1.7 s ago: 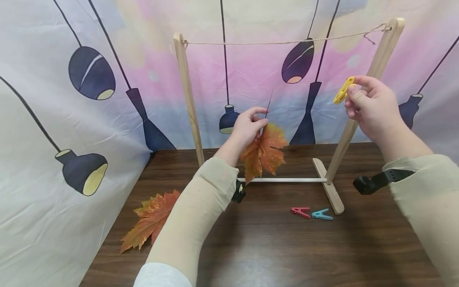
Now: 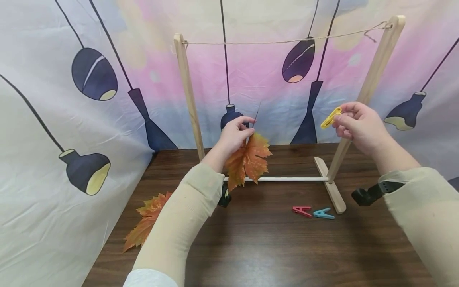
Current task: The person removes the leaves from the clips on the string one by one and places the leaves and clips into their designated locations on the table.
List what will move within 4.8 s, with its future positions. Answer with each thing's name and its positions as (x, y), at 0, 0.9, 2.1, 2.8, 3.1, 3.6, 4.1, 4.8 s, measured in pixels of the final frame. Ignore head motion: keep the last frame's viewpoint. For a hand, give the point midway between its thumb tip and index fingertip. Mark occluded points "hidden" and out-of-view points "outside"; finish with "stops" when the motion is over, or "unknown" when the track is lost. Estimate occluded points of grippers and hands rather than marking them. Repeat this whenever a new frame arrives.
orange maple leaf: (248, 159) (239, 169) (231, 183) (221, 189) (215, 192) (206, 196) (198, 201) (184, 208)
yellow clothespin: (331, 118) (327, 132) (327, 145) (317, 149) (317, 153) (318, 157) (316, 163) (316, 164)
left hand: (250, 124) (246, 138) (241, 156) (232, 162) (227, 165) (219, 171) (210, 177) (196, 181)
right hand: (331, 114) (327, 130) (326, 143) (317, 148) (316, 152) (318, 156) (315, 162) (315, 164)

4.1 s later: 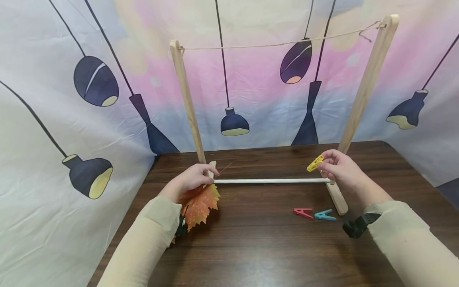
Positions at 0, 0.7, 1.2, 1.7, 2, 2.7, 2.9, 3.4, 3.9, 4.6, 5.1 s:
orange maple leaf: (198, 203) (184, 211) (176, 214) (171, 219) (171, 220) (171, 225) stops
yellow clothespin: (316, 163) (315, 165) (314, 167) (313, 170) (311, 172) (306, 178) (305, 181) (300, 182) (294, 189) (286, 196) (283, 200)
left hand: (210, 179) (196, 184) (187, 186) (180, 191) (179, 194) (177, 200) (176, 200) (178, 202) (177, 204) (178, 200) (184, 195)
right hand: (315, 163) (314, 165) (313, 167) (312, 170) (311, 172) (306, 179) (303, 181) (298, 182) (292, 189) (284, 196) (282, 200)

